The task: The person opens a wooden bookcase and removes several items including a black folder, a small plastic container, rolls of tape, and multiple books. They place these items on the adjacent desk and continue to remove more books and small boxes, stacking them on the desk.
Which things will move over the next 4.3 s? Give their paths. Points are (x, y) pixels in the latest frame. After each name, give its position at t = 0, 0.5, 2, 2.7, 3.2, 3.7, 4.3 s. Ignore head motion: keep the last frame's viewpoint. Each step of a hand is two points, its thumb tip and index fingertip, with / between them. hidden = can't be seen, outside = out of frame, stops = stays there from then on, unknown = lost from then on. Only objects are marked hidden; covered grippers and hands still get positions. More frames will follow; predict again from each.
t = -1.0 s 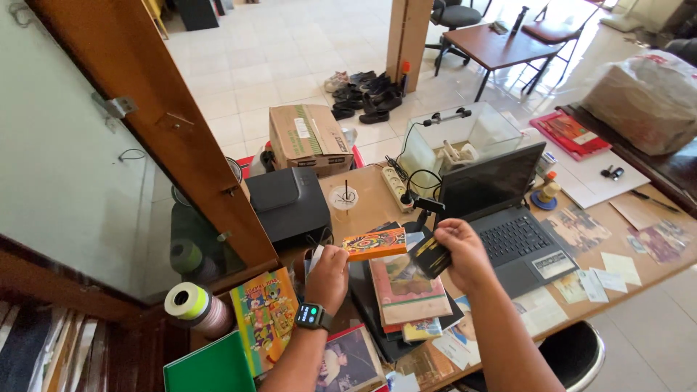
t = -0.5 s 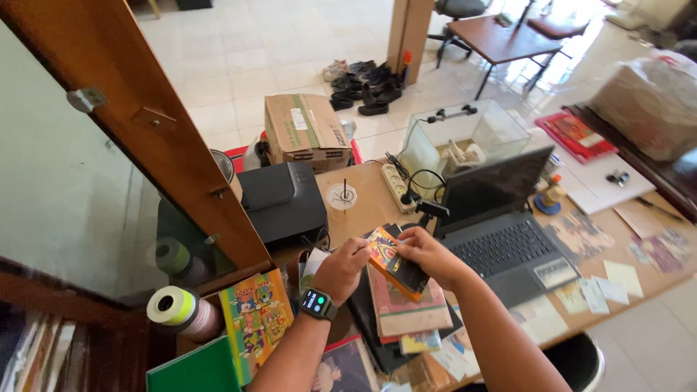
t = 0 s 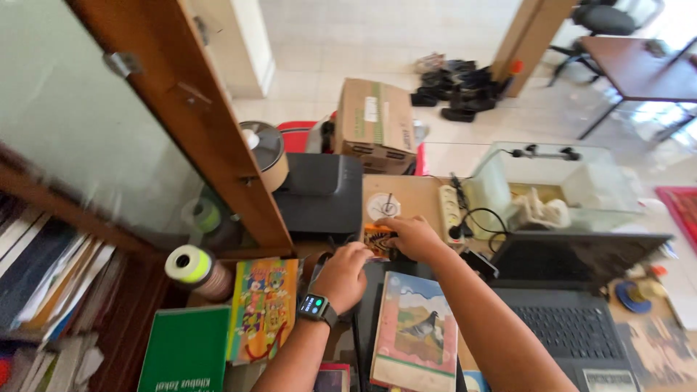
small orange patterned box: (379, 241) (379, 262) (376, 299) stops
small flat black packet: (388, 243) (389, 261) hidden hidden hidden hidden hidden
stack of small books with a purple portrait cover: (332, 379) (332, 379) (332, 379) (332, 379) (311, 382) stops
left hand: (360, 271)/(369, 255) (354, 273)/(362, 258) outside outside/(288, 382) outside outside/(248, 391) outside
right hand: (386, 244)/(377, 222) (386, 264)/(375, 245) outside/(358, 375) outside outside outside outside/(315, 386)

